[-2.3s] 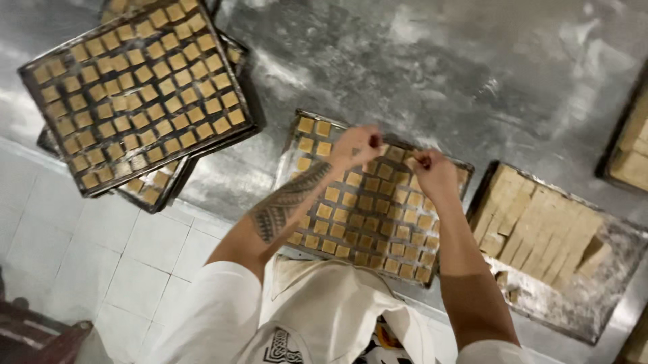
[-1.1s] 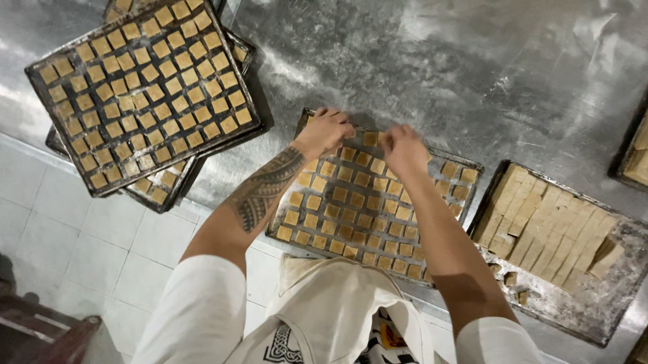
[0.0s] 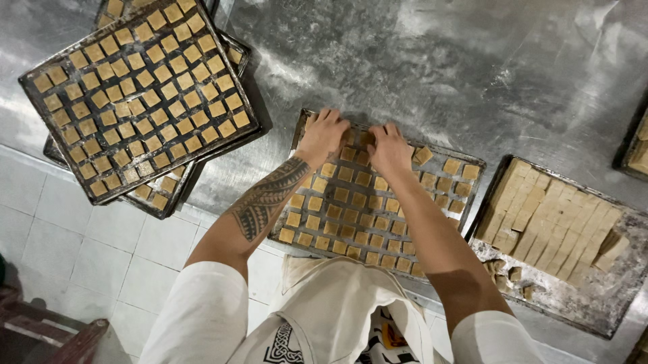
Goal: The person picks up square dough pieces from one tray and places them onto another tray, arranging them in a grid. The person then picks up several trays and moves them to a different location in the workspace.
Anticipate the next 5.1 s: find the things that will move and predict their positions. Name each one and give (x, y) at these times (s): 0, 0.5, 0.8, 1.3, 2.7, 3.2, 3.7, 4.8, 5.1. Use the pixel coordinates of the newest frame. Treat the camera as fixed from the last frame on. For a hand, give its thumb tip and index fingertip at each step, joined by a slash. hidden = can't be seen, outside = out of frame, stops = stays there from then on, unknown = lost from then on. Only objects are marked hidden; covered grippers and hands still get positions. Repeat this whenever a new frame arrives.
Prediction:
square dough piece: (422, 156) (422, 156) (422, 156) (422, 156) (422, 157) (474, 148) (528, 293) (565, 310) (565, 310)
square dough piece: hidden hidden hidden hidden (373, 182) (345, 206) (436, 252) hidden hidden
left hand: (337, 132)/(344, 125) (354, 142)/(358, 127) (354, 139)/(362, 129) (377, 152)/(382, 139) (374, 165)/(372, 168) (340, 207)/(340, 197) (436, 257)/(438, 249) (444, 271)/(437, 269) (359, 255)/(354, 249)
right hand: (370, 148)/(372, 130) (384, 154)/(390, 138) (383, 154)/(386, 134) (433, 161)/(439, 154) (418, 164)/(421, 151) (482, 149)/(478, 146) (519, 295)/(515, 293) (565, 303)/(566, 302) (512, 294)/(514, 287)

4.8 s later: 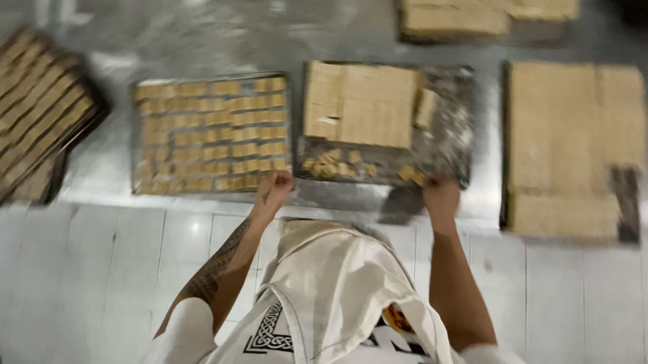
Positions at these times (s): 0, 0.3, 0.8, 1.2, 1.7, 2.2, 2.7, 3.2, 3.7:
metal tray with a grid of dough squares: (213, 134) (213, 134) (219, 136) (214, 135) (207, 153) (145, 154) outside outside outside
left hand: (291, 178)/(289, 181) (222, 193)/(219, 190) (154, 179)/(153, 185) (159, 170)/(159, 169) (141, 198)/(145, 187) (90, 216)/(95, 198) outside (16, 208)/(7, 196) (40, 202)/(35, 193)
right hand: (427, 177)/(430, 177) (365, 181)/(368, 176) (310, 187)/(323, 177) (292, 172)/(298, 176) (257, 184)/(256, 190) (236, 171)/(232, 174) (103, 123)/(99, 127) (62, 92)/(69, 97) (110, 117)/(112, 115)

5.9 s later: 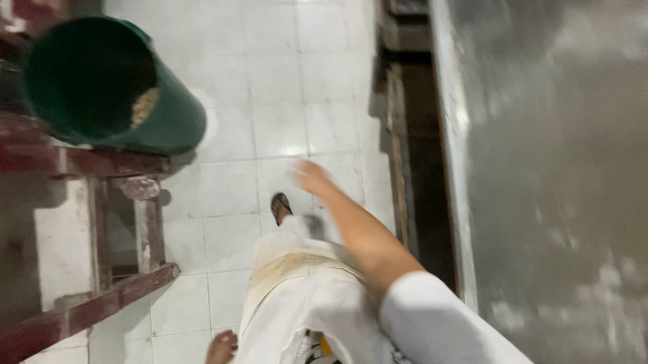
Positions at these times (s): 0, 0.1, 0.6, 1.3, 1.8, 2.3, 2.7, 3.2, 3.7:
empty dark baking tray: hidden hidden (407, 88) (427, 69) (414, 51) (420, 80) (417, 52) stops
empty dark baking tray: hidden hidden (414, 48) (414, 48) (414, 48) (414, 48) (414, 48) (418, 43) (429, 70)
left hand: (244, 291)/(242, 289) (225, 260)/(223, 259) (212, 116)/(210, 113) (263, 77)/(262, 80) (275, 78)/(275, 82) (289, 82)/(290, 86) (288, 80)/(288, 84) (282, 86)/(283, 91) (282, 94)/(282, 98)
right hand: (285, 177)/(284, 165) (339, 188)/(345, 183) (372, 153)/(370, 158) (395, 127)/(391, 132) (388, 102)/(384, 107) (393, 142)/(390, 147) (399, 101)/(399, 102) (409, 51)/(406, 54) (424, 95)/(422, 104)

